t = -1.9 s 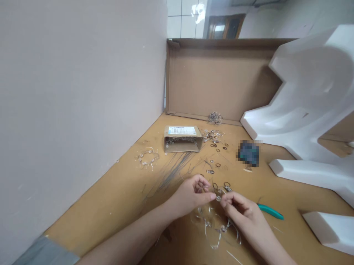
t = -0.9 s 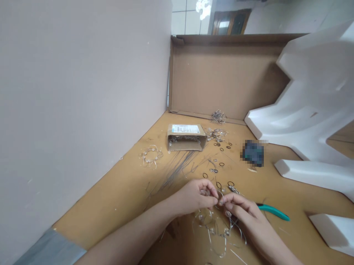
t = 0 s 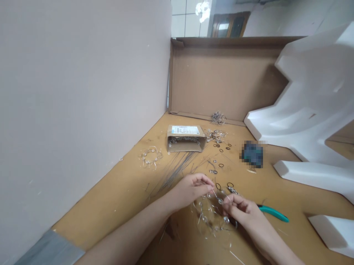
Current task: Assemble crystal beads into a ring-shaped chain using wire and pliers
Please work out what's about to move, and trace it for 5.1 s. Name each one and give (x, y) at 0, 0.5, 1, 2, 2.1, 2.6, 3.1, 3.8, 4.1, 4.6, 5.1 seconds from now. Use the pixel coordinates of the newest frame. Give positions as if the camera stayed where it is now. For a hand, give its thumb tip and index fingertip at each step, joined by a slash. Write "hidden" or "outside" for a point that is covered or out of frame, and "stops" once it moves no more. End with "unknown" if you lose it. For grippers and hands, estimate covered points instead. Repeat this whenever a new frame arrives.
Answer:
short piece of silver wire: (215, 194) (214, 194) (213, 195) (202, 175) (200, 173) (194, 165) (194, 167) (198, 169) (203, 171) (207, 169) (212, 163)
left hand: (214, 189)/(214, 188) (211, 197)/(210, 195) (208, 197)/(210, 193) (199, 177)/(201, 178) (199, 175)/(200, 176) (190, 165)/(192, 167) (190, 167)/(192, 168) (196, 171)/(197, 172) (201, 172)/(202, 174) (203, 171)/(205, 173) (211, 165)/(214, 168)
right hand: (221, 204)/(224, 210) (221, 202)/(223, 209) (221, 201)/(223, 207) (222, 202)/(224, 213) (227, 197)/(228, 209) (245, 173)/(244, 176) (229, 159)/(231, 156) unknown

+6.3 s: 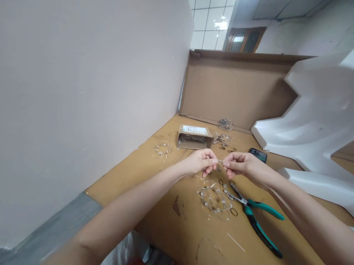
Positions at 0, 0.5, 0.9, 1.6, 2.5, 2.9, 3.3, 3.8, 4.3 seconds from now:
green-handled needle-nose pliers: (249, 207) (249, 207) (250, 206) (273, 204) (254, 186) (254, 192) (264, 196) (259, 192) (245, 192)
short piece of silver wire: (218, 162) (216, 168) (216, 170) (214, 171) (216, 180) (218, 184) (221, 185) (217, 180) (214, 185)
small clear crystal bead: (221, 163) (217, 169) (217, 169) (214, 169) (215, 179) (217, 180) (221, 187) hidden hidden
left hand: (221, 161)/(215, 162) (217, 167)/(214, 169) (217, 171)/(213, 172) (217, 169)/(211, 171) (219, 176)/(213, 179) (222, 179)/(214, 180) (220, 181)/(214, 183) (219, 180)/(210, 185) (219, 182)/(208, 185)
right hand: (223, 163)/(224, 165) (215, 169)/(217, 168) (258, 221)/(245, 196) (284, 209)/(273, 198) (272, 187)/(254, 180) (272, 192)/(253, 187) (282, 204)/(271, 202) (271, 194)/(260, 184) (271, 192)/(248, 184)

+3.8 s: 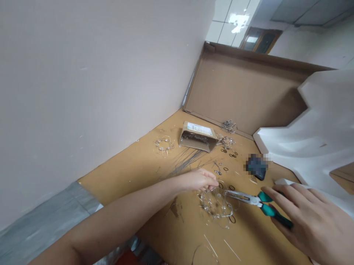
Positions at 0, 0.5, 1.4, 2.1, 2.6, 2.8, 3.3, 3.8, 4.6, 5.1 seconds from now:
green-handled needle-nose pliers: (265, 204) (251, 202) (250, 212) (248, 201) (250, 207) stops
short piece of silver wire: (220, 185) (216, 190) (219, 195) (222, 176) (220, 179) (220, 181) (214, 189) (217, 191) stops
left hand: (223, 186)/(212, 189) (223, 188)/(211, 189) (220, 191)/(211, 195) (219, 179)/(210, 185) (218, 183)/(211, 188) (217, 184)/(215, 190) (211, 189)/(206, 184) (211, 193)/(212, 192) (216, 190)/(212, 192) (209, 197)/(214, 189)
right hand: (278, 208)/(265, 196) (279, 207)/(254, 194) (269, 224)/(252, 213) (246, 205)/(250, 203) (223, 177)/(221, 182) (220, 179)/(220, 188) (240, 184)/(237, 186) (234, 192)/(231, 195) (229, 198)/(225, 200) (226, 198)/(221, 200)

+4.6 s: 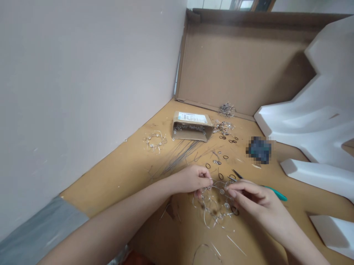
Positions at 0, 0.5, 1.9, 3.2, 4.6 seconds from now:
left hand: (215, 184)/(211, 187) (208, 192)/(213, 183) (212, 193)/(213, 187) (211, 188)/(217, 186) (216, 185)/(222, 184)
right hand: (229, 192)/(225, 194) (225, 192)/(220, 194) (235, 190)/(230, 196) (225, 195)/(217, 189) (230, 184)/(231, 180)

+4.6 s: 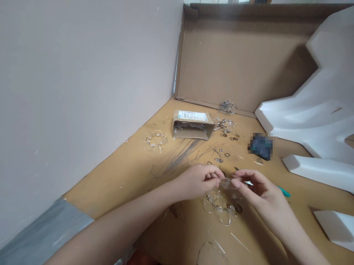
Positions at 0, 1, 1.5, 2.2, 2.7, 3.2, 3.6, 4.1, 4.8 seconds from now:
left hand: (219, 183)/(225, 182) (218, 182)/(224, 185) (218, 184)/(221, 190) (216, 187)/(216, 192) (218, 188)/(217, 192) (219, 182)/(220, 187) stops
right hand: (233, 182)/(234, 177) (229, 195)/(228, 197) (227, 195)/(227, 197) (229, 194)/(228, 197) (227, 194)/(228, 194) (228, 194)/(227, 194) (228, 195)/(225, 194) (230, 197)/(226, 195) (230, 197)/(228, 197)

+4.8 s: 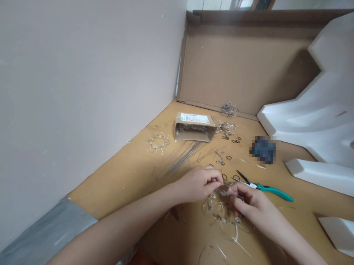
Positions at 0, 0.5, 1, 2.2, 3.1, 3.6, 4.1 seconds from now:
ring-shaped chain of crystal beads and wire: (225, 209) (225, 210) (225, 210) (219, 213) (221, 211) (217, 205) (216, 215)
green-handled needle-nose pliers: (259, 188) (259, 188) (259, 188) (259, 188) (259, 190) (276, 204) hidden
left hand: (220, 184)/(222, 188) (218, 185)/(223, 190) (218, 188)/(222, 190) (219, 187)/(218, 193) (221, 185)/(219, 190) (218, 184)/(214, 190) (220, 189)/(217, 193)
right hand: (232, 200)/(230, 200) (232, 201)/(231, 200) (232, 202)/(231, 201) (227, 201)/(226, 204) (272, 210)/(261, 185) (295, 214)/(274, 192) unknown

